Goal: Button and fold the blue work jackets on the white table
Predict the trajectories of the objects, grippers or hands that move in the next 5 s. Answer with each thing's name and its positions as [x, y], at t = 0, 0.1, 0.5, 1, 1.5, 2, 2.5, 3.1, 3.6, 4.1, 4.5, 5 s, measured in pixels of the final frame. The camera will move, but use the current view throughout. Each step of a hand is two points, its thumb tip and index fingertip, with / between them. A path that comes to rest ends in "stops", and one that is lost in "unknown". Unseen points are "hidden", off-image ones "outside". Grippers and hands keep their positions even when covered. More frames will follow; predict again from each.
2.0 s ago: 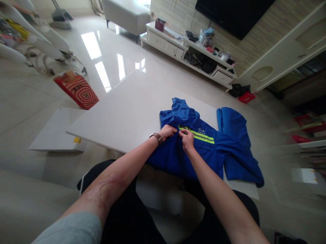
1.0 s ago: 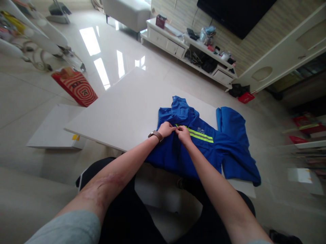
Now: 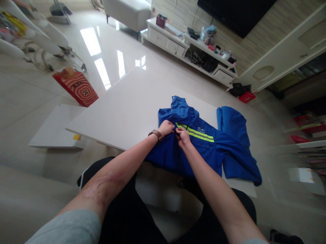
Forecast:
right hand: [174, 128]/[176, 130] [175, 128]/[176, 130] [177, 129]/[178, 131] [175, 129]/[176, 132] [175, 128]/[177, 131] [178, 128]/[177, 129] [176, 142]/[175, 135] [206, 149]/[205, 146] [202, 147]/[202, 144] [204, 139]/[202, 140] [204, 140]/[202, 141] [205, 142]/[203, 141]

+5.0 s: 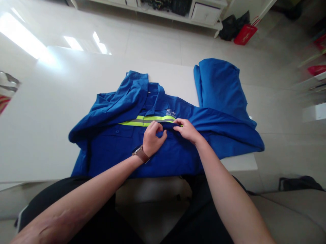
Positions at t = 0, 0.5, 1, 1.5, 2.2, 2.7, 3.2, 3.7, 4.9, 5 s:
left hand: [164, 131]/[162, 132] [170, 132]/[169, 122] [170, 129]/[169, 129] [170, 127]/[168, 127] [172, 127]/[169, 128] [173, 127]/[168, 128] [171, 127]/[167, 131] [171, 128]/[166, 127] [172, 137]/[172, 138] [173, 137]/[171, 138]

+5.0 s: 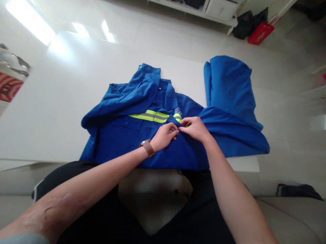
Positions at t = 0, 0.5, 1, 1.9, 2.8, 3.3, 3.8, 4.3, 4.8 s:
left hand: [180, 132]/[178, 133] [176, 132]/[173, 129] [173, 131]/[169, 127] [177, 130]/[175, 125] [178, 129]/[174, 124] [175, 130]/[173, 125] [176, 126]/[172, 123] [176, 128]/[175, 123] [175, 127]/[178, 124]
right hand: [180, 128]/[180, 127] [178, 131]/[178, 129] [176, 131]/[175, 129] [175, 128]/[175, 126] [175, 128]/[176, 126] [176, 128]/[174, 129] [175, 125]/[176, 126] stops

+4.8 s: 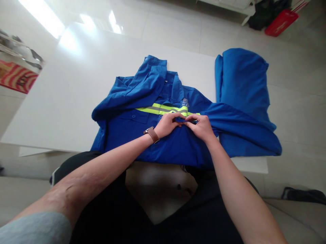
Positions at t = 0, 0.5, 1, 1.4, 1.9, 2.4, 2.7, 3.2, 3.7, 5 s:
left hand: [182, 123]/[186, 120] [182, 123]/[183, 121] [183, 124]/[181, 119] [184, 124]/[183, 122] [183, 123]/[181, 122] [182, 124]/[183, 126] [180, 126]/[181, 129] [180, 123]/[182, 125] [181, 122]/[182, 123] [182, 121]/[181, 120]

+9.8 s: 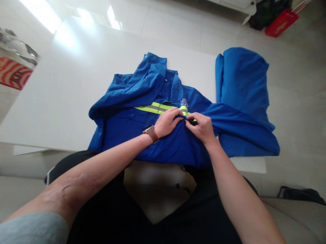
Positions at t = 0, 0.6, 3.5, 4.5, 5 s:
left hand: [182, 117]/[183, 118] [176, 130]/[180, 133] [87, 130]/[84, 126] [93, 134]/[86, 128] [114, 134]/[106, 122]
right hand: [187, 121]/[186, 122] [187, 131]/[187, 132] unknown

